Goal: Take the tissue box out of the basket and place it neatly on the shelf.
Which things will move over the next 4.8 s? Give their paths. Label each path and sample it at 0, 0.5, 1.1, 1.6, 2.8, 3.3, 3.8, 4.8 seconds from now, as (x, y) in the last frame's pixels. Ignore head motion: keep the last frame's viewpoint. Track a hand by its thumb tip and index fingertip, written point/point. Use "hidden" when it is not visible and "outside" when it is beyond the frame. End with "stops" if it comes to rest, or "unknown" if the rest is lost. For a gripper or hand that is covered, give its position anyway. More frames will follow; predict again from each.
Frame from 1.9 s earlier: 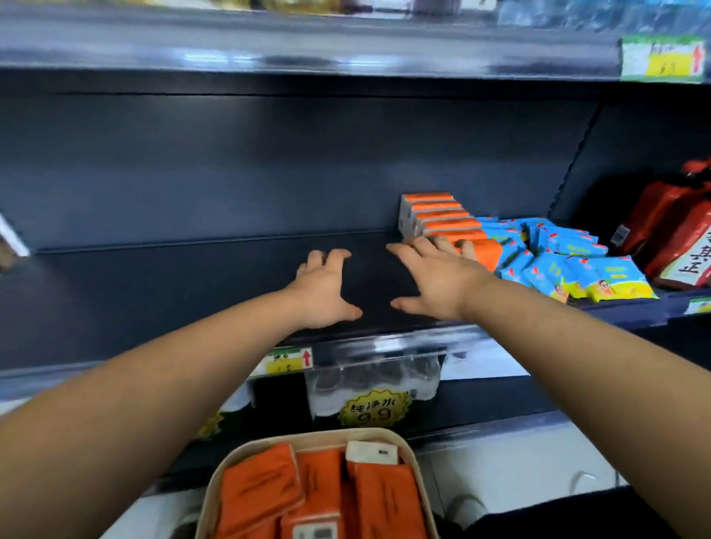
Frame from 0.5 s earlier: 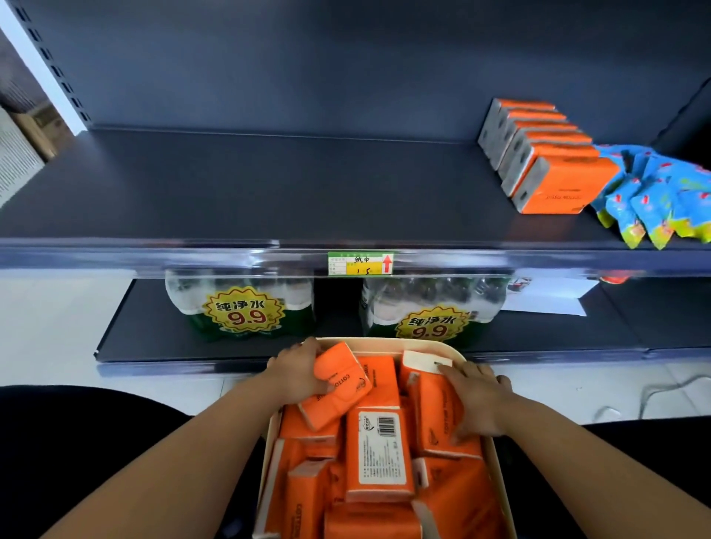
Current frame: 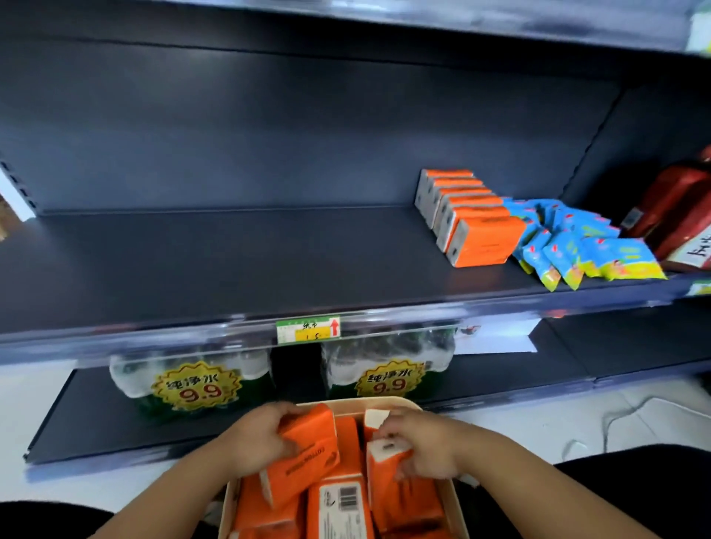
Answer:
orange tissue pack: (302, 453) (402, 294) (523, 224) (505, 234) (495, 238) stops
orange tissue pack: (400, 483) (435, 331) (503, 271) (504, 266) (500, 269) (509, 268) stops
orange tissue pack: (264, 506) (264, 506) (264, 506) (264, 506) (264, 506) (264, 506) (272, 486) (308, 429)
orange tissue pack: (339, 511) (339, 511) (339, 511) (339, 511) (339, 511) (339, 511) (337, 530) (358, 510)
left hand: (304, 447)/(308, 407) (404, 304)/(418, 279) (522, 237)/(510, 222) (488, 287)/(470, 226) (425, 260)/(412, 224) (329, 335)/(323, 318) (284, 493)/(288, 430) (301, 433)/(306, 403)
right hand: (393, 476)/(373, 436) (465, 335)/(454, 295) (526, 261)/(521, 243) (527, 266)/(533, 244) (498, 266)/(510, 222) (369, 349)/(355, 307) outside/(345, 486) (359, 515)/(354, 472)

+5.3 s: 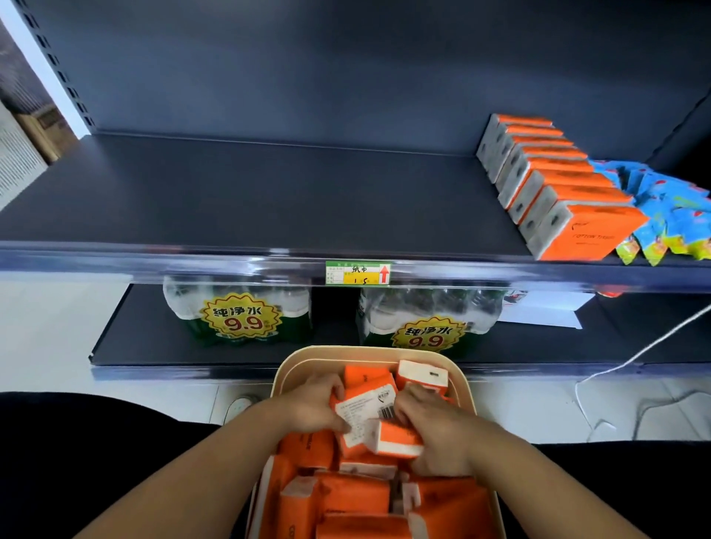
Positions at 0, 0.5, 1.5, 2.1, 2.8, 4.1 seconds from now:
orange tissue pack: (391, 439) (360, 385) (336, 388) (361, 414) (438, 254) (461, 126)
orange tissue pack: (366, 411) (410, 372) (369, 400) (385, 383) (443, 301) (465, 150)
left hand: (353, 429)/(347, 398) (353, 384)/(344, 384) (370, 394)/(344, 377) (379, 380)/(365, 350) (422, 305)/(405, 241) (439, 167)/(430, 124)
right hand: (409, 466)/(405, 425) (413, 378)/(418, 346) (378, 442)/(374, 392) (394, 410)/(398, 350) (460, 330)/(463, 236) (504, 142)/(492, 112)

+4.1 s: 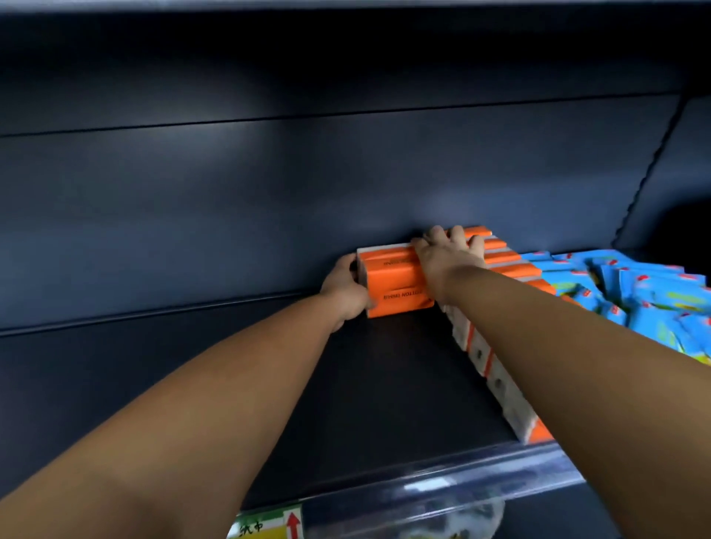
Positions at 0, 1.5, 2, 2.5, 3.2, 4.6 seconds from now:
left hand: (373, 306)/(355, 257) (299, 402)/(298, 327) outside outside outside outside
right hand: (439, 268)/(418, 236) (381, 402)/(366, 314) outside outside outside outside

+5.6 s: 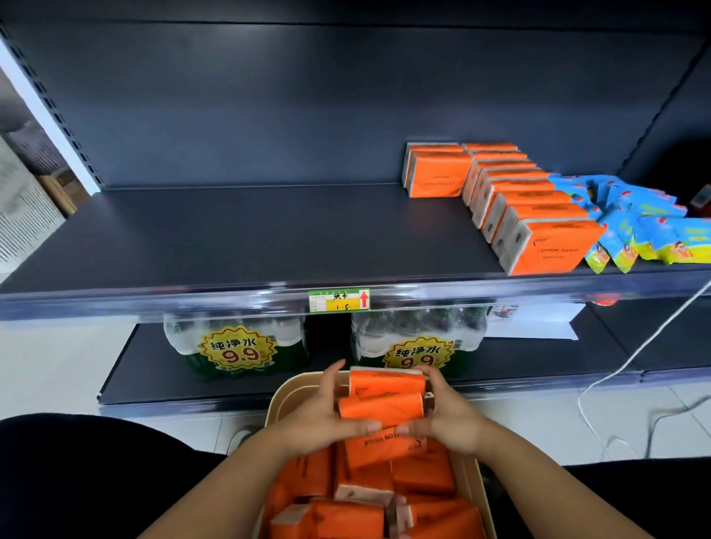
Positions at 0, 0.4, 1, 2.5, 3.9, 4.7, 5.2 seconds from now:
orange tissue pack: (386, 383) (382, 380) (422, 216) (444, 167) stops
orange tissue pack: (383, 428) (384, 415) (421, 256) (445, 198) (449, 189) stops
orange tissue pack: (347, 519) (347, 519) (347, 519) (347, 519) (347, 519) (365, 524) (378, 451)
orange tissue pack: outside outside outside outside outside outside (393, 491)
left hand: (378, 430)/(351, 360) (388, 449)/(360, 377) (426, 273)/(388, 196) (417, 220)/(405, 174) (384, 529)/(377, 503) outside/(376, 528) (370, 473)/(378, 449)
right hand: (392, 438)/(410, 369) (402, 444)/(410, 353) (441, 276)/(447, 194) (459, 198)/(461, 150) outside/(408, 498) outside/(413, 505) (404, 515)/(381, 433)

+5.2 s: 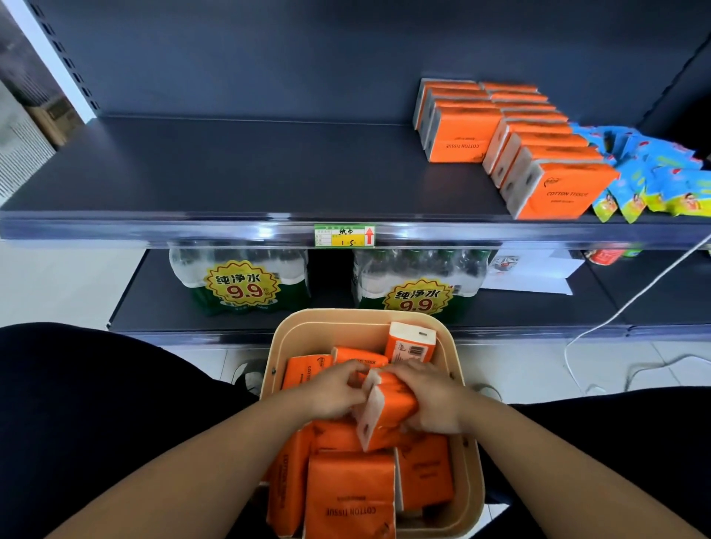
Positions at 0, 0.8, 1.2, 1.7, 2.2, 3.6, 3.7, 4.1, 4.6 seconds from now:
orange tissue pack: (374, 381) (384, 371) (378, 376) hidden hidden (465, 130) (466, 129) (464, 127) (472, 131)
orange tissue pack: (387, 415) (396, 412) (397, 412) hidden hidden (465, 166) (465, 165) (465, 163) (477, 162)
left hand: (368, 395)/(375, 377) (373, 380)/(381, 354) (369, 389)/(375, 354) unknown
right hand: (397, 430)/(379, 363) (409, 420)/(408, 359) (414, 407)/(400, 368) unknown

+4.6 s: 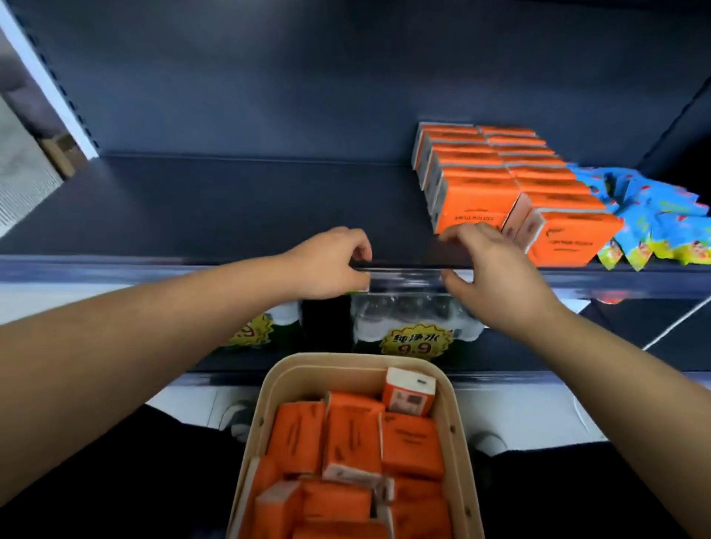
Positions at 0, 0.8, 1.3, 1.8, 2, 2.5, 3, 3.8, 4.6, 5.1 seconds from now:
orange tissue pack: (277, 510) (277, 510) outside (293, 502) (291, 460) (340, 384) (375, 373) (392, 336) (362, 367) (382, 357)
orange tissue pack: (339, 531) (339, 531) outside outside outside outside outside (350, 406) (342, 337) (370, 325)
left hand: (366, 278)/(368, 260) (299, 462)/(322, 471) (260, 517)/(318, 502) (317, 472)/(329, 456) (315, 439)/(324, 425) (363, 390)/(351, 367) outside/(376, 476) (351, 398)/(345, 374) (336, 335)/(346, 340) (351, 347)/(360, 332)
right hand: (445, 273)/(440, 239) (380, 518)/(363, 469) outside/(352, 528) outside/(354, 505) outside/(357, 506) (381, 353)/(354, 378) (399, 378)/(397, 366) (421, 345)/(420, 332) (394, 371)/(394, 356) (413, 363)/(407, 340)

